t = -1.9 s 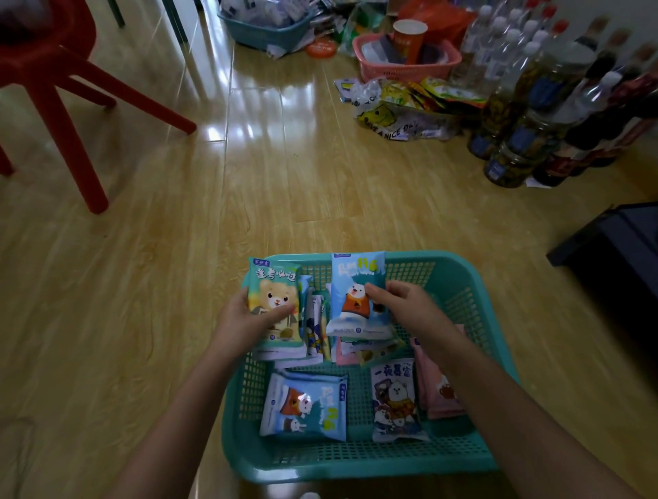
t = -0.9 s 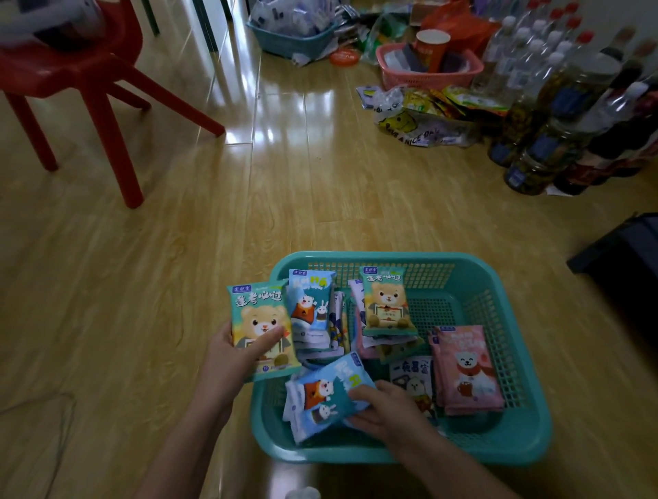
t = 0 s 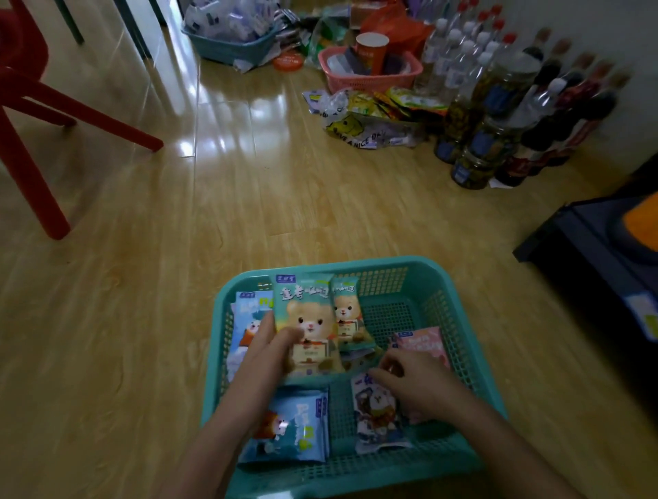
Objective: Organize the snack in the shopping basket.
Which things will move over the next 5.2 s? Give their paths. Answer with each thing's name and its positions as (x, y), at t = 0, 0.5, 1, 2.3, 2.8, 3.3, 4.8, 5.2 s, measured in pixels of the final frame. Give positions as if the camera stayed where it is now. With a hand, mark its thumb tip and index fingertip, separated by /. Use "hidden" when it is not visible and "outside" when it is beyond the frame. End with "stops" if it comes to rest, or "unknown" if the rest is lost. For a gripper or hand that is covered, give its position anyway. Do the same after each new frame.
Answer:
green bear snack packet: (308, 327) (397, 302) (399, 316) (375, 314) hidden hidden hidden hidden
green bear snack packet: (349, 314) (349, 314) (349, 314) (422, 289) (385, 312) (392, 312) stops
blue bear snack packet: (250, 327) (250, 327) (250, 327) (250, 327) (250, 327) (266, 326) (265, 406) (285, 429)
purple cartoon snack packet: hidden hidden hidden (338, 323) (338, 323) (328, 326) (378, 408) (380, 408)
left hand: (304, 324)/(305, 311) (398, 289)/(398, 275) (383, 298)/(385, 296) (273, 321)/(280, 317) (262, 327)/(246, 311) (288, 328)/(250, 316) (273, 402)/(282, 370) (287, 408)/(297, 392)
right hand: (364, 366)/(377, 376) (457, 325)/(455, 327) (455, 322)/(452, 324) (433, 280)/(446, 277) (393, 290)/(409, 285) (314, 327)/(352, 296) (371, 402)/(385, 391) (388, 366)/(398, 361)

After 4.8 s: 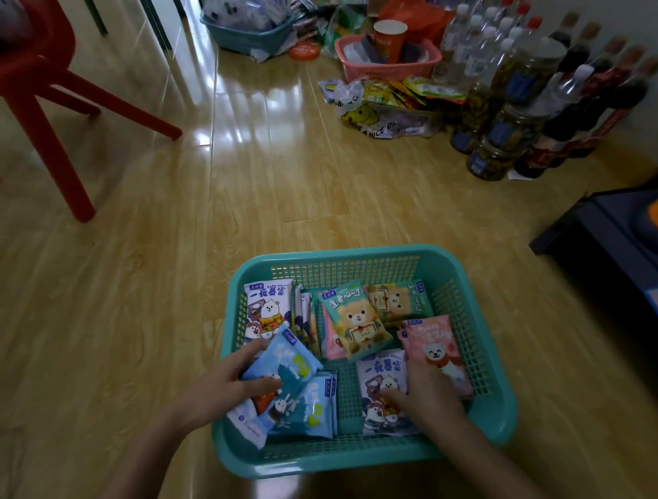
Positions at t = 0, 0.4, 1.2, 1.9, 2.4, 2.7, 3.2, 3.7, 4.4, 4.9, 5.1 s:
blue bear snack packet: (275, 381) (294, 406) stops
green bear snack packet: (356, 319) (356, 319) (358, 316) (400, 296) (400, 298) (400, 298) (400, 298) (400, 298) (400, 298) (400, 298) hidden
purple cartoon snack packet: (268, 309) (268, 309) (271, 309) (277, 314) (315, 323) (396, 381) (391, 387) stops
green bear snack packet: hidden hidden hidden hidden (270, 319) (270, 319) (276, 310) (282, 319) (298, 314) (357, 303) (395, 294)
pink polar bear snack packet: (332, 334) (332, 334) (332, 334) (332, 334) (332, 334) (332, 334) (332, 334) (336, 309) (432, 348) (440, 344) (440, 344)
left hand: (283, 378)/(291, 348) (296, 386)/(305, 372) (294, 313)/(262, 284) (299, 328)/(258, 295) (323, 323)/(318, 317) (403, 387)/(392, 375) (287, 320)/(279, 308) (297, 327)/(264, 299) (308, 316)/(297, 300) (346, 303)/(344, 293) (385, 277)/(384, 274)
right hand: (378, 386)/(392, 375) (396, 351)/(406, 346) (356, 298)/(365, 300) (411, 300)/(409, 317) (414, 302)/(410, 311) (406, 299)/(403, 308) (339, 314)/(361, 308) (333, 316)/(361, 299) (435, 338)/(443, 328) (451, 319)/(458, 309) (467, 313)/(468, 306)

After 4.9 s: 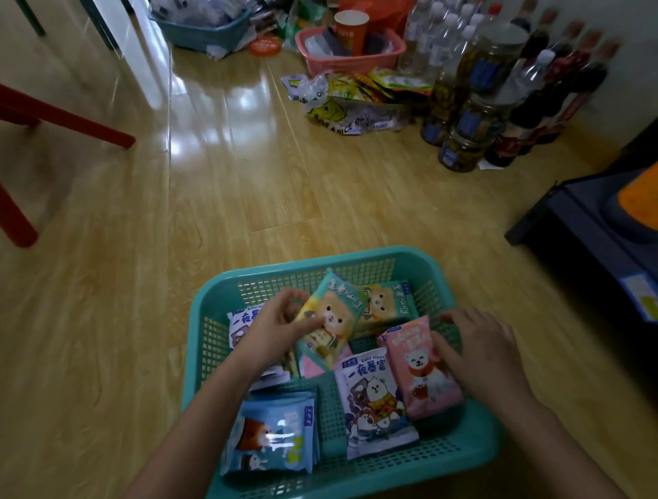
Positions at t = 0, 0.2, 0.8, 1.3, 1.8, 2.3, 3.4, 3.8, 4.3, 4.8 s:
green bear snack packet: (331, 319) (373, 302) (378, 298) stops
pink polar bear snack packet: (317, 362) (317, 362) (317, 362) (305, 334) (312, 311) (421, 366) (429, 366) stops
purple cartoon snack packet: (250, 331) (250, 331) (250, 331) (251, 338) (255, 343) (259, 351) (376, 408) stops
purple cartoon snack packet: hidden hidden hidden hidden hidden hidden (268, 342) (271, 345) (256, 336) (229, 335)
blue bear snack packet: hidden hidden hidden hidden (305, 343) (305, 343) (309, 337) (303, 333) (312, 323) (249, 449)
left hand: (319, 320)/(316, 308) (359, 287)/(359, 282) (258, 327)/(249, 317) (272, 341)/(239, 339) (273, 343)/(247, 336) (271, 350)/(273, 341) (268, 344)/(245, 336) (273, 347)/(249, 337) (255, 336)/(237, 333) (226, 334)/(219, 327)
right hand: (431, 326)/(437, 314) (447, 318)/(447, 309) (345, 321)/(346, 327) (303, 337)/(334, 290) (326, 293)/(332, 293) (424, 350)/(443, 329) (306, 334)/(324, 312) (297, 345)/(327, 288) (320, 296)/(335, 266) (273, 434)/(294, 414)

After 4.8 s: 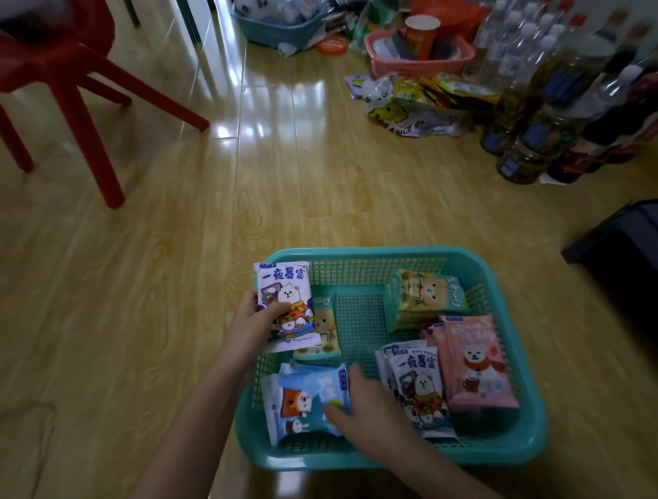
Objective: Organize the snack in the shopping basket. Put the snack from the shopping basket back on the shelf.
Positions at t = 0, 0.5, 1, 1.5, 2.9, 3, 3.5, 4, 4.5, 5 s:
teal plastic basket: (386, 355) (386, 355) (386, 355) (386, 355) (386, 355) (386, 355) (381, 356) (371, 329) hidden hidden
purple cartoon snack packet: (287, 305) (378, 361) (425, 384) stops
blue bear snack packet: (306, 401) (307, 397) (307, 397) (307, 397) (324, 398) (324, 399) hidden hidden hidden hidden
green bear snack packet: (321, 327) (321, 327) (321, 327) (316, 313) (461, 275) stops
left hand: (290, 300)/(285, 293) (375, 355)/(367, 351) (404, 347)/(379, 365) (310, 330)/(295, 315) (342, 394)/(347, 363) (342, 399)/(348, 367) (277, 334)/(279, 334) (257, 319)/(267, 304) outside unknown
right hand: (322, 396)/(341, 383) (442, 323)/(446, 330) (410, 303)/(405, 304) (320, 327)/(329, 330) (466, 332)/(469, 301) (450, 343)/(456, 304) (503, 346)/(492, 336) (498, 331)/(489, 314) unknown

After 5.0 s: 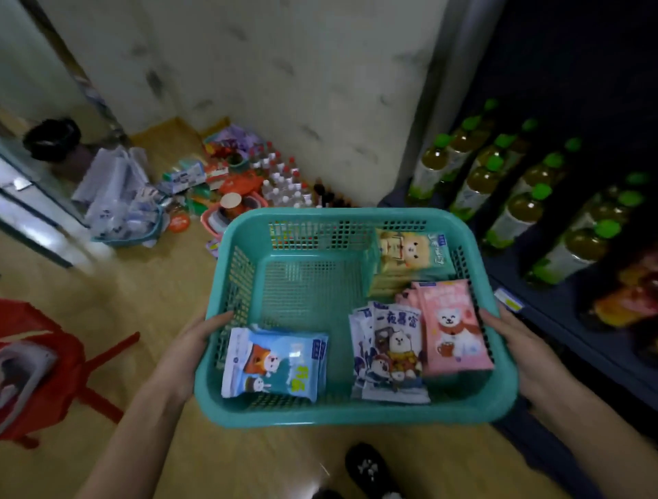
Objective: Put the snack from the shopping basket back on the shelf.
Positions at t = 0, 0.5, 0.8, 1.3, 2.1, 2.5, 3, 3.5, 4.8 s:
teal plastic basket: (352, 314) outside outside hidden hidden hidden hidden outside outside
blue bear snack packet: (273, 364) (273, 364) (273, 364) (273, 364) (273, 364) (273, 364) (273, 364) (273, 364) outside
left hand: (234, 314)/(245, 302) (471, 404)/(493, 396) outside outside unknown
right hand: (475, 309)/(463, 287) outside unknown

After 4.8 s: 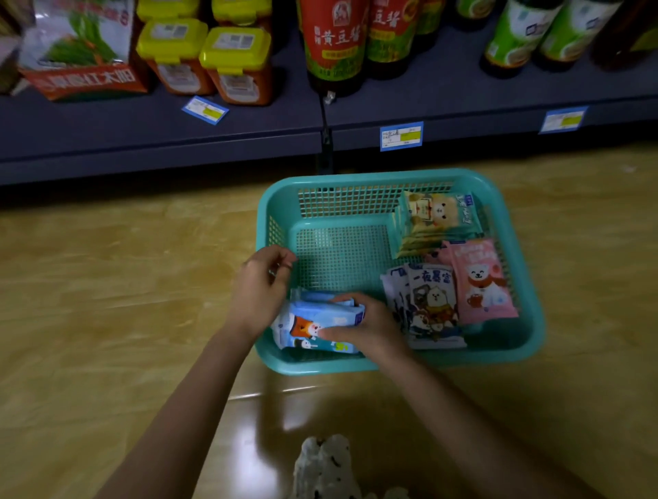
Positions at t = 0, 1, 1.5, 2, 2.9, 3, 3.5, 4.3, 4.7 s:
blue bear snack packet: (319, 325) (444, 288) (423, 230) hidden hidden hidden hidden hidden hidden
stack of blue snack packets: (324, 299) (336, 325) (303, 230) hidden hidden hidden hidden hidden hidden
left hand: (281, 262)/(296, 258) (338, 349)/(331, 295) (317, 233)/(316, 227) unknown
right hand: (319, 335)/(330, 305) (453, 281)/(451, 273) (440, 228)/(429, 225) unknown

